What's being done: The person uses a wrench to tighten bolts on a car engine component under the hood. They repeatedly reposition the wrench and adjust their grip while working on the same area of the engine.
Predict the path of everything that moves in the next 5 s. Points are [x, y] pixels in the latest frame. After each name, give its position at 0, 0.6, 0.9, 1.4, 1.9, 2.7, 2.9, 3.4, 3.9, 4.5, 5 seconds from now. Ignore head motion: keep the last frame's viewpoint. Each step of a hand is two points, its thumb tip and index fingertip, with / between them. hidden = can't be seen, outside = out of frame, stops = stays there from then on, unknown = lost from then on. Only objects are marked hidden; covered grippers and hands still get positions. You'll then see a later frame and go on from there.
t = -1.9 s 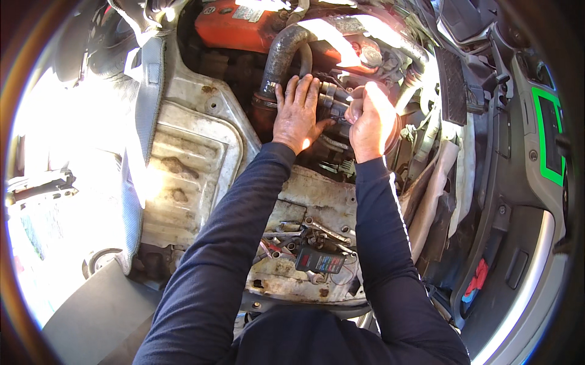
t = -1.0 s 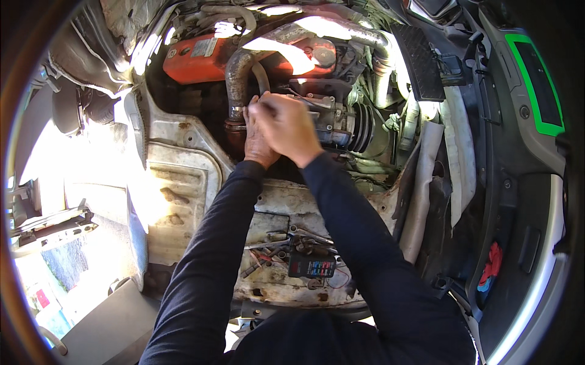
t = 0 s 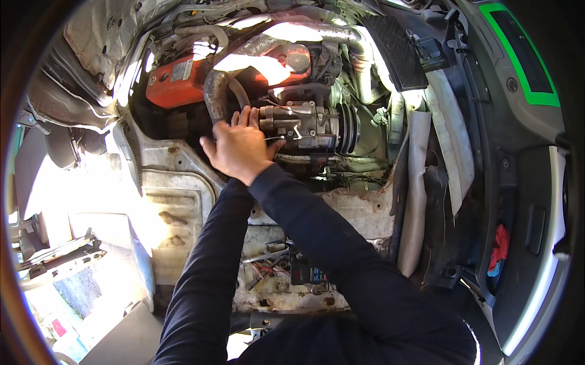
silver combination wrench: [276, 139] [257, 141] [243, 139] [315, 139] [311, 138] [382, 150] [423, 96] [415, 79] [448, 87] [449, 108] [336, 193]
left hand: [276, 137]/[251, 108] [281, 141]/[257, 109] [275, 132]/[262, 106] [287, 142]/[256, 106] [286, 141]/[258, 105] [286, 144]/[267, 123] [294, 135]/[283, 135] [279, 128]/[287, 132] [281, 124]/[291, 130] [282, 128]/[288, 133] [275, 128]/[285, 133]
right hand: [221, 127]/[233, 118] [249, 147]/[261, 133] [253, 138]/[261, 132] [331, 131]/[322, 133] [317, 129]/[315, 132] [388, 138]/[386, 133] [415, 101]/[428, 84] [409, 83]/[422, 63] [438, 86]/[444, 69] [436, 106]/[458, 92] [337, 197]/[339, 185]

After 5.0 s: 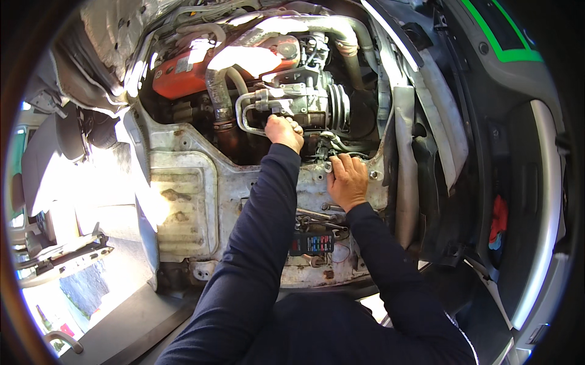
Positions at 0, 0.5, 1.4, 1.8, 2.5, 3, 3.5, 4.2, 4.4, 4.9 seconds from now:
left hand: [272, 113]/[281, 116] [266, 112]/[275, 113] [269, 116]/[278, 117] [265, 116]/[277, 118] [267, 115]/[280, 118] [267, 116]/[273, 115] [267, 116]/[278, 118] [284, 120]/[273, 125] [285, 120]/[272, 121] [282, 120]/[273, 118]

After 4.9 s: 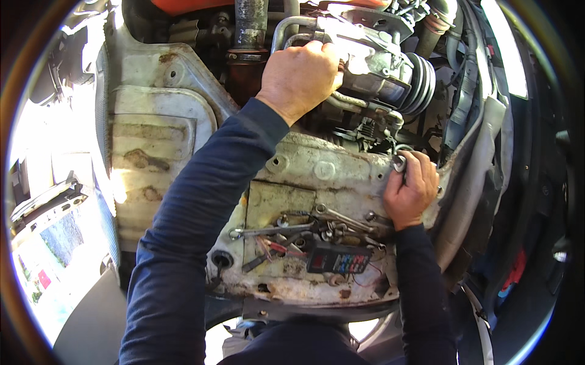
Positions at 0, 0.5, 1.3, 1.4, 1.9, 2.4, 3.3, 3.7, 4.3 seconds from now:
left hand: [339, 73]/[326, 67] [345, 76]/[338, 74] [342, 73]/[333, 67] [343, 74]/[331, 70] [331, 63]/[327, 60] [343, 68]/[338, 61] [334, 73]/[325, 70] [334, 73]/[326, 68] [342, 69]/[331, 66]

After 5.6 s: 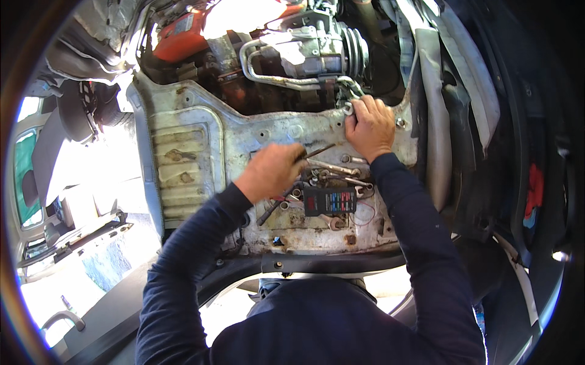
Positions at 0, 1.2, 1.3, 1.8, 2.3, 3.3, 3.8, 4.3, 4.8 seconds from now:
silver combination wrench: [349, 109] [367, 107] [367, 108] [365, 111] [364, 113] [367, 112] [365, 111] [361, 110] [362, 107]
left hand: [303, 167]/[298, 161] [290, 86]/[302, 79] [289, 87]/[301, 81] [291, 93]/[301, 87] [287, 77]/[309, 70] [298, 83]/[314, 77] [289, 87]/[302, 86] [286, 85]/[304, 82] [273, 83]/[290, 83]
right hand: [351, 116]/[354, 106] [360, 105]/[368, 94] [360, 107]/[368, 95] [360, 110]/[368, 100] [357, 112]/[367, 107] [362, 110]/[369, 104] [359, 109]/[368, 104] [355, 108]/[364, 103] [357, 104]/[366, 104]

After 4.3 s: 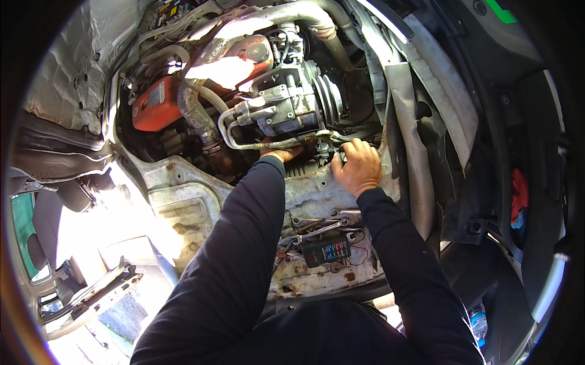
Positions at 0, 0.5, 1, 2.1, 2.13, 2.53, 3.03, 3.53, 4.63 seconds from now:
thin black wire with connector: hidden hidden hidden [255, 84] [256, 82] [253, 76] [263, 137] [260, 121] [249, 91]
left hand: [267, 133]/[283, 126] [255, 138]/[271, 133] [302, 298]/[297, 283] [245, 182]/[234, 171] [245, 182]/[234, 171] [243, 180]/[233, 169] [252, 133]/[252, 135] [241, 110]/[240, 106] [243, 101]/[242, 92]
right hand: [336, 157]/[344, 149] [337, 152]/[346, 149] [332, 142]/[343, 137] [250, 84]/[260, 82] [249, 82]/[260, 80] [259, 78]/[262, 82] [277, 146]/[280, 139] [274, 103]/[272, 91] [256, 88]/[250, 79]

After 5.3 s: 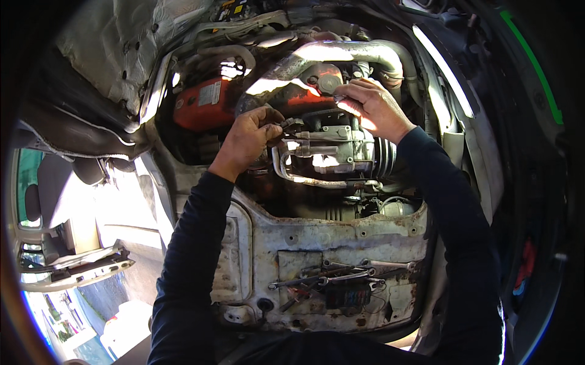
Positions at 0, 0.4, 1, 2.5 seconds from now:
left hand: [282, 123]/[287, 118] [277, 153]/[271, 149] [268, 201]/[262, 192] [269, 224]/[261, 212]
right hand: [332, 105]/[327, 96] [323, 73]/[336, 73] [318, 74]/[333, 64] [392, 145]/[394, 128]

